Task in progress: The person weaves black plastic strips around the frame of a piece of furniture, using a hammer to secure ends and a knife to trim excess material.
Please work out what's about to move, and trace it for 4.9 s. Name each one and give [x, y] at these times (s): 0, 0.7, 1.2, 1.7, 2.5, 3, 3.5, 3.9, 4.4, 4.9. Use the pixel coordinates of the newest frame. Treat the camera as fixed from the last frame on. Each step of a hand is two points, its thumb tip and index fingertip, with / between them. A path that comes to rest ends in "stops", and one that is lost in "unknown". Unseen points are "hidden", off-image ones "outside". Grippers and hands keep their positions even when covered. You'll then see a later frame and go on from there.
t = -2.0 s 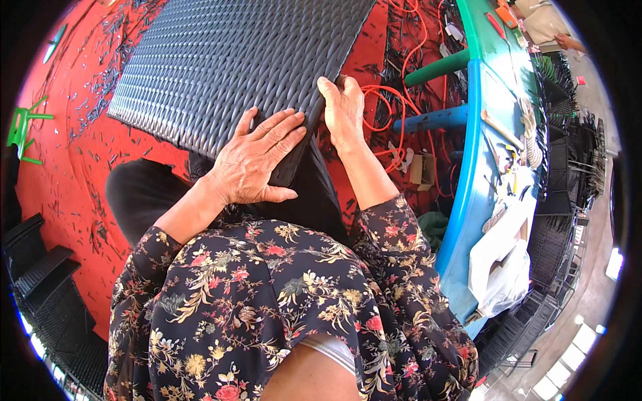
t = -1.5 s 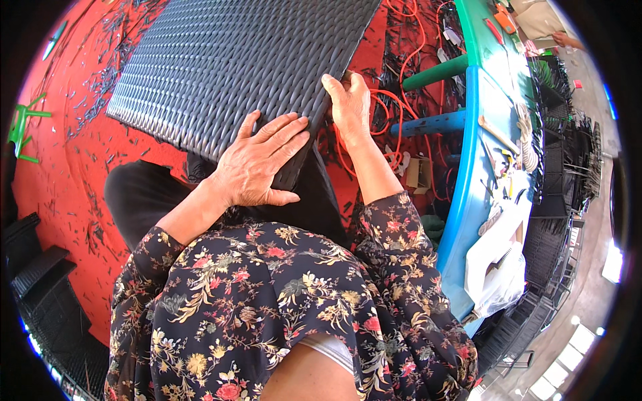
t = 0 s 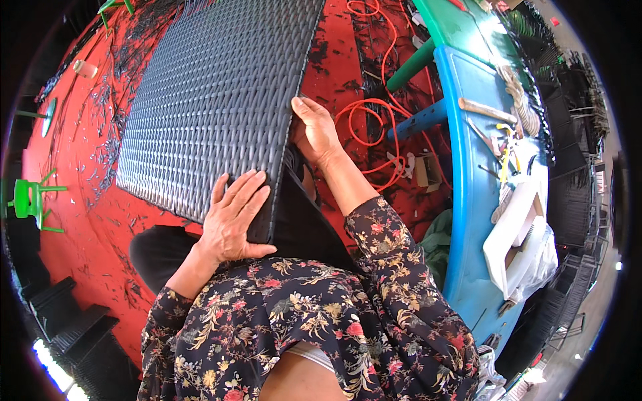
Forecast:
black woven rattan furniture panel: [221, 110] [171, 125] [195, 133] [209, 140] [221, 151] [217, 145] [139, 145] [135, 175] [135, 169] [150, 163]
left hand: [275, 247]/[262, 188] [208, 261]/[189, 195] [247, 261]/[228, 199] [258, 256]/[242, 200] [266, 240]/[241, 187] [264, 223]/[241, 173] [148, 166]/[146, 131] [133, 156]/[136, 129] [152, 169]/[140, 137] [165, 165]/[150, 136]
right hand: [293, 95]/[280, 98] [236, 78]/[227, 88] [278, 91]/[264, 97] [296, 100]/[282, 101] [297, 107]/[301, 117] [284, 176]/[298, 145] [166, 143]/[152, 112] [138, 178]/[117, 142] [143, 175]/[128, 145] [156, 167]/[147, 132]

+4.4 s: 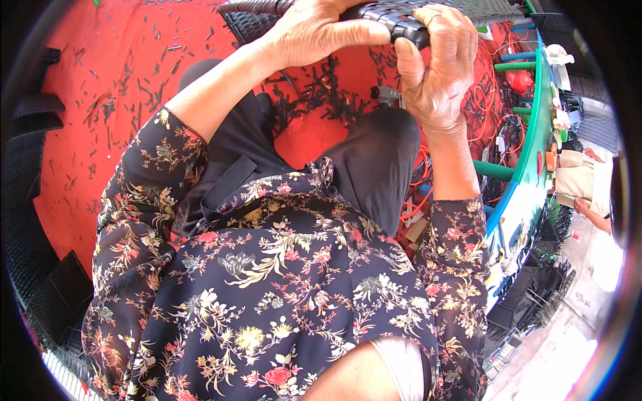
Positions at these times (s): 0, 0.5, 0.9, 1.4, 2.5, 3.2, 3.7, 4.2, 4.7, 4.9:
black woven rattan furniture panel: [361, 12] [387, 32] [388, 55] [394, 64] [384, 87] [369, 74] [285, 9] [272, 15] [284, 21] [321, 56]
left hand: [382, 37]/outside [403, 55]/[387, 13] [398, 85]/[395, 27] [397, 93]/[394, 32] [337, 126]/[362, 99] [273, 5]/[273, 5] outside outside outside outside
right hand: [395, 36]/[424, 10] [416, 52]/[444, 31] [422, 95]/[449, 57] [417, 104]/[447, 66] [454, 122]/[450, 115] [457, 110]/[449, 110] [392, 91]/[380, 90] [393, 121]/[393, 111] [390, 121]/[394, 111] [371, 115]/[376, 109]

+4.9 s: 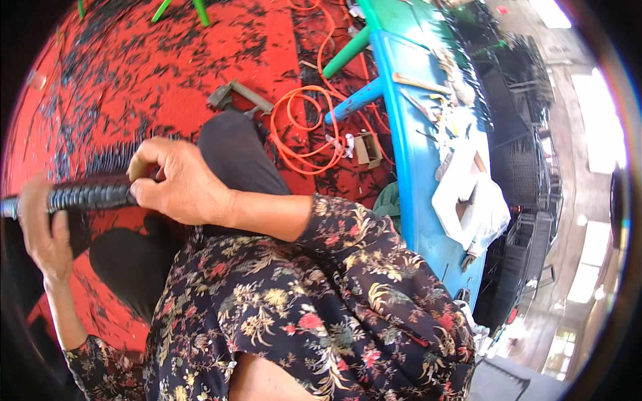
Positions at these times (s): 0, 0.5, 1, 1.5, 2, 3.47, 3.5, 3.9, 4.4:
black woven rattan furniture panel: [95, 195] [104, 188] [29, 234] [27, 238] [30, 238] [31, 234] [30, 232] [24, 227] hidden
wooden-handled hammer: [421, 84] [421, 84] [441, 69] [125, 65] [40, 230] [92, 200] [94, 196] [192, 142] [209, 168]
left hand: [45, 207]/[37, 190] [59, 192]/[58, 184] [65, 181]/[59, 190] [58, 168]/[55, 173] [63, 165]/[55, 181] [61, 162]/[53, 181] [60, 162]/[53, 179] [80, 159]/[78, 143] [87, 175]/[87, 165]
right hand: [141, 191]/[144, 178] [431, 90]/[435, 97] [450, 63]/[446, 59] [242, 58]/[239, 26] [236, 173]/[184, 96] [227, 175]/[173, 128] [224, 173]/[178, 120] [256, 123]/[258, 82] [247, 163]/[245, 124]

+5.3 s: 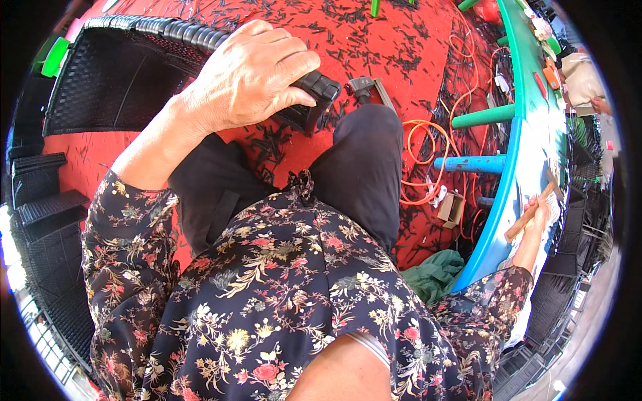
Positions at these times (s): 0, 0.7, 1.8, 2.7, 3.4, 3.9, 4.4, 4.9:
black woven rattan furniture panel: [171, 65] [154, 65] [233, 86] [171, 56] [172, 50] [154, 57] [173, 88] [206, 95]
wooden-handled hammer: [532, 211] hidden hidden hidden hidden hidden [557, 239] [557, 239]
left hand: [301, 104]/[313, 60] [307, 88]/[328, 56] [314, 48]/[295, 18] [267, 67]/[269, 21] [264, 36]/[271, 1] [261, 62]/[257, 55] [89, 78]/[76, 93] [113, 37]/[112, 41]
right hand: [539, 193]/[537, 194] [534, 187]/[544, 184] [332, 62]/[359, 40] [375, 72]/[382, 45] [346, 119]/[352, 92] [339, 143]/[344, 118] [329, 147]/[328, 157] [320, 158]/[317, 170]

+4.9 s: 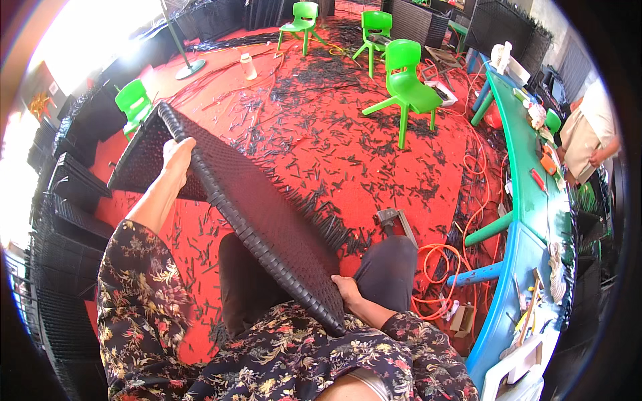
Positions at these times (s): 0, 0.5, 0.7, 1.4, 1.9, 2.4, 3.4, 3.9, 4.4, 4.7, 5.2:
black woven rattan furniture panel: [251, 211] [283, 163] [274, 164] [297, 142] [282, 147] [253, 153] [272, 222] [262, 236] [273, 223] [298, 226] [317, 228]
left hand: [193, 141]/[193, 144] [255, 61]/[250, 61] [168, 127]/[169, 116] [268, 217]/[248, 193] [289, 251]/[267, 225] [189, 191]/[172, 171] [175, 207]/[170, 182] [237, 241]/[235, 204] [236, 214]/[238, 182] [234, 207]/[226, 178] [267, 275]/[268, 262]
right hand: [330, 275]/[327, 284] [335, 234]/[323, 238] [368, 195]/[365, 198] [344, 93]/[360, 101] [326, 113]/[348, 97] [368, 176]/[372, 155] [384, 260]/[387, 241] [397, 239]/[396, 223] [374, 238]/[376, 214] [394, 225]/[405, 199] [412, 204]/[416, 200]

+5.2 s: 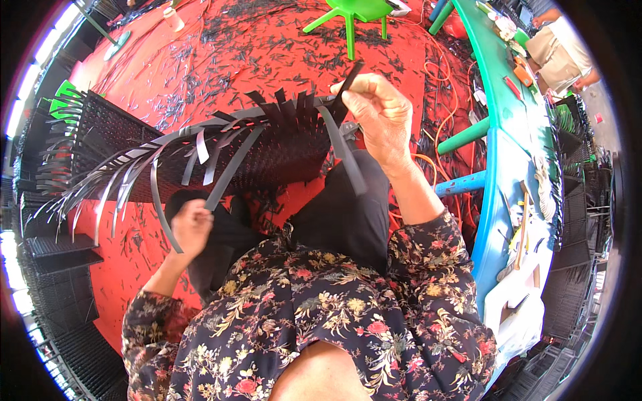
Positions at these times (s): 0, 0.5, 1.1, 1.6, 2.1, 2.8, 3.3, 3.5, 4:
black woven rattan furniture panel: [221, 150] [197, 140] [176, 174] [182, 199] [190, 202] [190, 208] [192, 212] [192, 213] [177, 210]
left hand: [210, 219]/[206, 205] [326, 132]/[333, 114] [315, 170]/[298, 151] [283, 246]/[258, 222] [288, 262]/[256, 237] [291, 270]/[256, 248] [286, 270]/[259, 252] [291, 271]/[256, 243] [277, 260]/[257, 229]
right hand: [337, 97]/[341, 91] [328, 109]/[332, 82] [326, 169]/[319, 146] [293, 249]/[284, 220] [292, 246]/[284, 229] [293, 256]/[276, 230] [295, 262]/[273, 239] [293, 258]/[276, 232] [288, 249]/[279, 219]

